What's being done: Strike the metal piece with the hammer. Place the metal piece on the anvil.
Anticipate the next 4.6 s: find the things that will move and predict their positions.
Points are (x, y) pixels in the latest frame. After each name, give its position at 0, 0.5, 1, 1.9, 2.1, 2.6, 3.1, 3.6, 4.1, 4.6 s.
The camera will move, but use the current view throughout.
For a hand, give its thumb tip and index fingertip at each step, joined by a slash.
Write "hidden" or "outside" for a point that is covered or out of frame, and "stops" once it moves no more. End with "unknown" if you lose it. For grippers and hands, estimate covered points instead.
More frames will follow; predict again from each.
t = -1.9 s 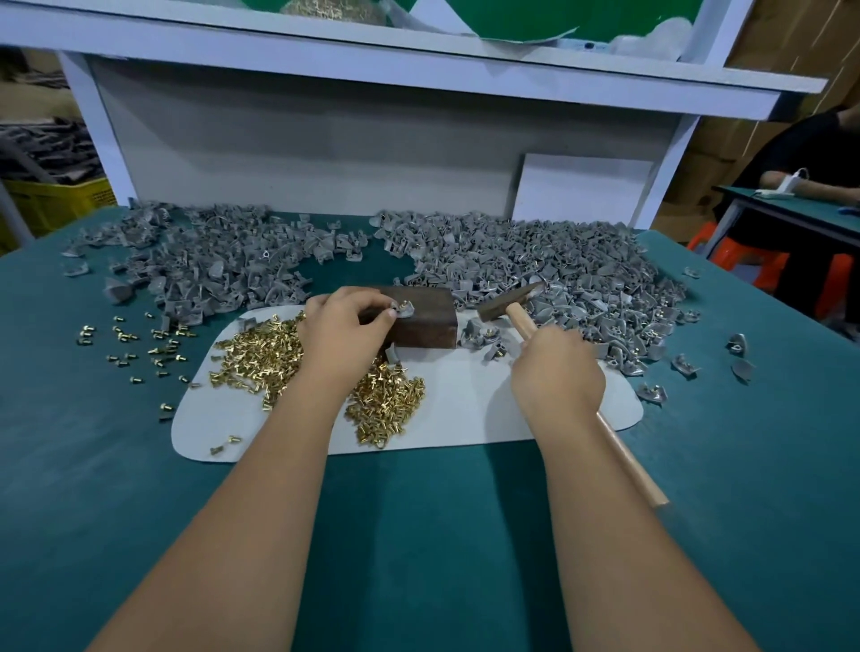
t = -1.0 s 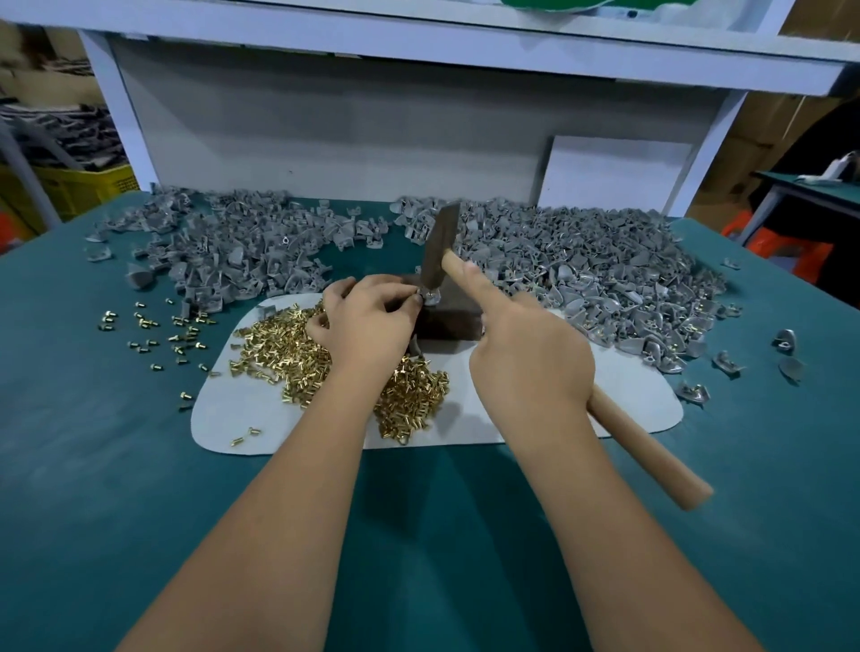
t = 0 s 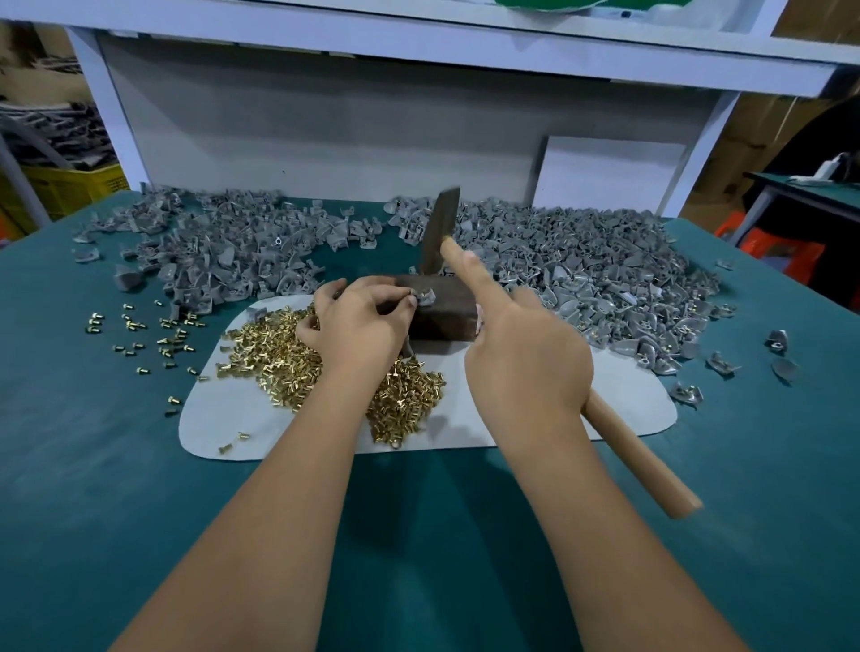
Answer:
hammer with wooden handle: (556, 371) (559, 369) (602, 368) (603, 406) stops
small grey metal piece: (425, 297) (425, 295) (426, 296) (436, 304) (441, 310) (443, 313) (442, 317) (450, 305) hidden hidden
left hand: (413, 288)/(416, 292) (415, 287)/(418, 294) (413, 287)/(419, 296) (430, 295)/(437, 300) (432, 301)/(441, 304) (434, 302)/(446, 303) (433, 303)/(445, 304) (423, 278)/(441, 292) (394, 264)/(412, 269) (262, 313)/(240, 269)
right hand: (493, 330)/(463, 237) (496, 328)/(462, 237) (551, 319)/(531, 246) (433, 323)/(435, 285) (439, 323)/(439, 293) (442, 328)/(444, 307) (438, 329)/(443, 311) (450, 312)/(450, 295) (497, 237)/(548, 200) (315, 363)/(311, 318)

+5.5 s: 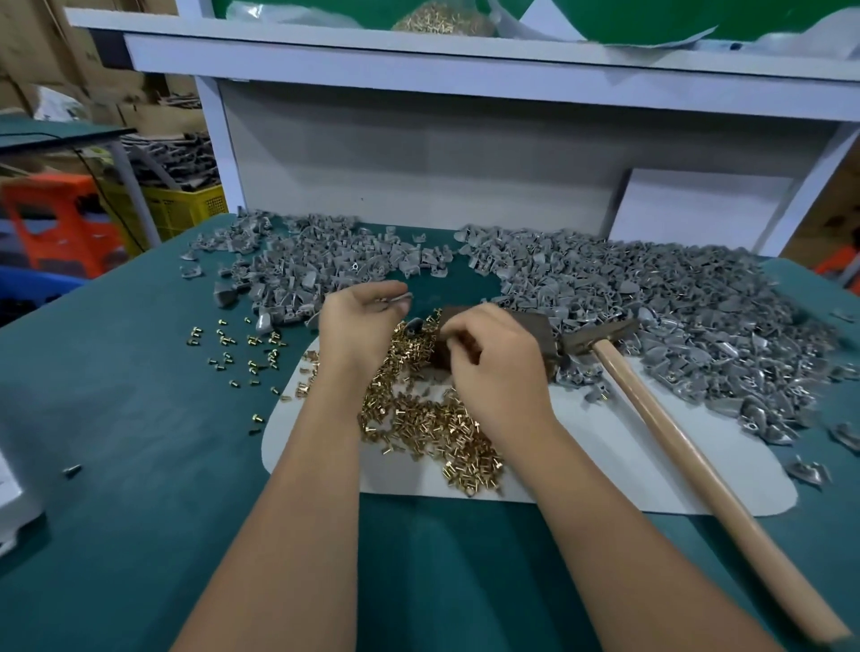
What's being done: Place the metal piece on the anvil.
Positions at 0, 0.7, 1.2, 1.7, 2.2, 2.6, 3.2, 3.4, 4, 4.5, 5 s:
small grey metal piece: (392, 300) (474, 324) (481, 332) (485, 329) stops
left hand: (408, 302)/(406, 285) (464, 299)/(475, 315) (472, 331)/(490, 319) (480, 327)/(488, 317) (480, 325)/(482, 314) (482, 326)/(483, 319) (482, 328)/(486, 319) (482, 329)/(488, 317) (480, 328)/(484, 318) stops
right hand: (456, 338)/(442, 327) (528, 312)/(524, 307) (515, 314)/(505, 305) (495, 320)/(488, 320) (499, 319)/(491, 321) (493, 318)/(486, 320) (494, 317)/(488, 321) (490, 315)/(485, 320) (491, 316)/(489, 323) (498, 323)/(490, 325) (494, 324)/(492, 324)

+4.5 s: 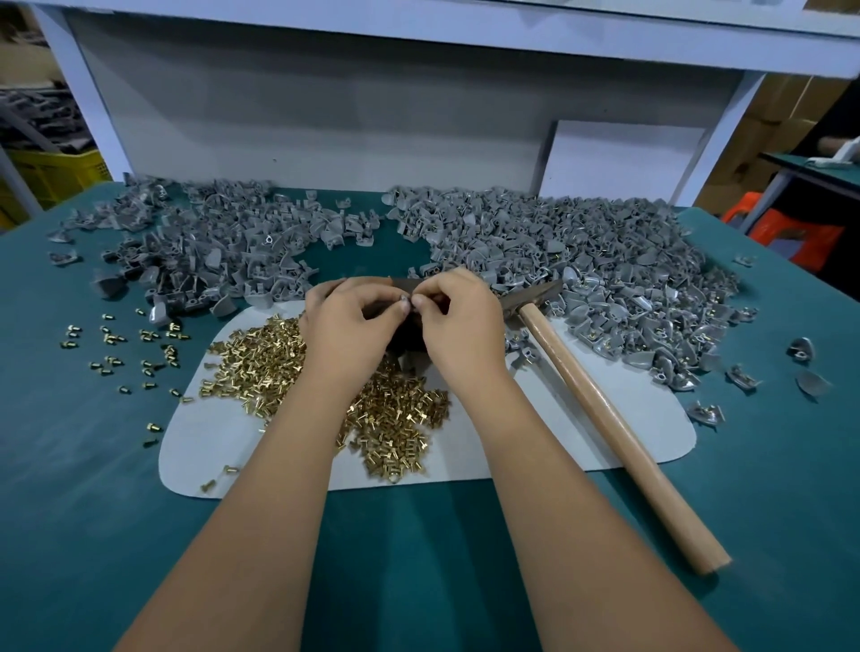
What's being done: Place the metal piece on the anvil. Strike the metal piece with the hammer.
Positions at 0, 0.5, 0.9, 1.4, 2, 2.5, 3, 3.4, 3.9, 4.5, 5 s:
hammer with wooden handle: (613, 430) (613, 430) (613, 430) (613, 430) (613, 430) (613, 430) (616, 421) (622, 403) (568, 370) (560, 369) (570, 362)
right hand: (421, 295)/(413, 298) (417, 296)/(415, 296) (418, 296)/(412, 301) (418, 296)/(414, 303) (440, 277)/(420, 293) (437, 280)/(419, 294) (530, 327)/(553, 312) (570, 355)/(584, 347) (502, 326)/(491, 264) (499, 338)/(488, 267) (508, 343)/(502, 266)

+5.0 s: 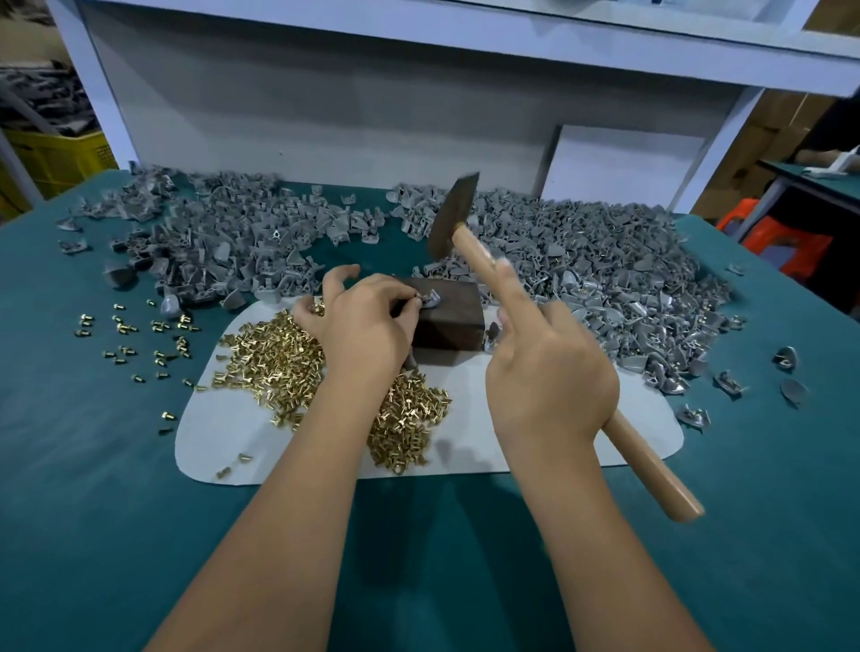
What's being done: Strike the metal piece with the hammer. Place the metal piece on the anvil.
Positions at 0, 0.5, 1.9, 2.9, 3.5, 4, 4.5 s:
hammer with wooden handle: (567, 366) (566, 384) (569, 372) (605, 416) (599, 423) stops
right hand: (509, 346)/(506, 272) (507, 342)/(492, 272) (509, 343)/(501, 274) (551, 354)/(554, 356) (436, 303)/(432, 260) (429, 292)/(424, 292) (433, 292)/(427, 296)

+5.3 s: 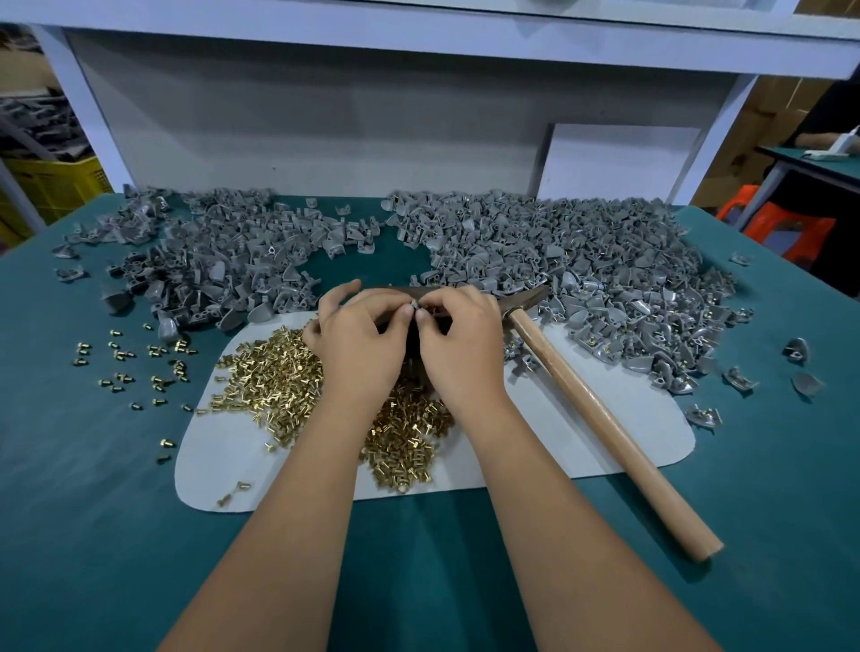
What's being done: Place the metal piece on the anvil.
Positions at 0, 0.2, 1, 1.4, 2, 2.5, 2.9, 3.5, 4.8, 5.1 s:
small grey metal piece: (414, 308) (426, 295) hidden hidden hidden hidden hidden hidden hidden hidden
small grey metal piece: hidden hidden hidden hidden hidden (268, 296) (396, 288) (393, 309) (401, 317) (413, 321)
left hand: (403, 299)/(412, 296) (395, 292)/(409, 285) (363, 306)/(385, 284) (295, 303)/(310, 270) (255, 314)/(280, 297) (239, 302)/(266, 283) (400, 295)/(423, 270) (394, 313)/(428, 295) (388, 313)/(404, 290) (405, 318)/(413, 293)
right hand: (421, 306)/(415, 302) (434, 289)/(425, 288) (394, 332)/(393, 301) (373, 356)/(360, 341) (310, 398)/(327, 365) (322, 383)/(320, 388) (433, 314)/(418, 303) (467, 303)/(462, 302) (445, 309)/(436, 297) (425, 309)/(416, 303)

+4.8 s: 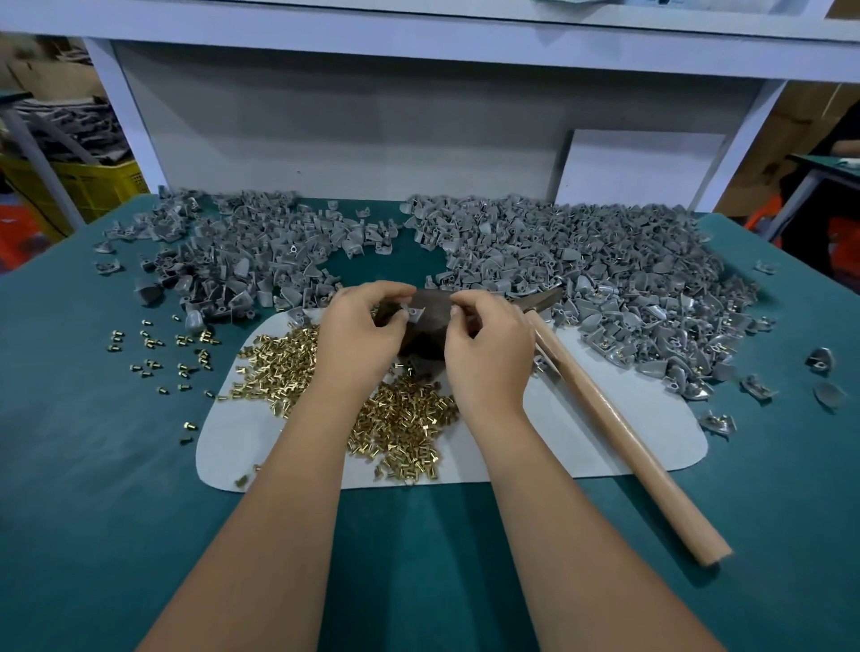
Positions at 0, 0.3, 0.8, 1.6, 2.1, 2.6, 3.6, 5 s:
small grey metal piece: (414, 315) (426, 319) (427, 317) (424, 317) (429, 318) (429, 317) (438, 319) (431, 318)
left hand: (402, 311)/(418, 288) (419, 316)/(427, 292) (425, 322)/(433, 293) (421, 322)/(431, 296) (426, 323)/(433, 298) (428, 324)/(433, 300) (430, 321)/(431, 300) (429, 323)/(434, 310)
right hand: (457, 307)/(448, 296) (438, 308)/(429, 301) (440, 311)/(429, 307) (433, 314)/(432, 303) (438, 313)/(437, 269) (439, 309)/(434, 270) (468, 298)/(454, 283) (438, 309)/(433, 314)

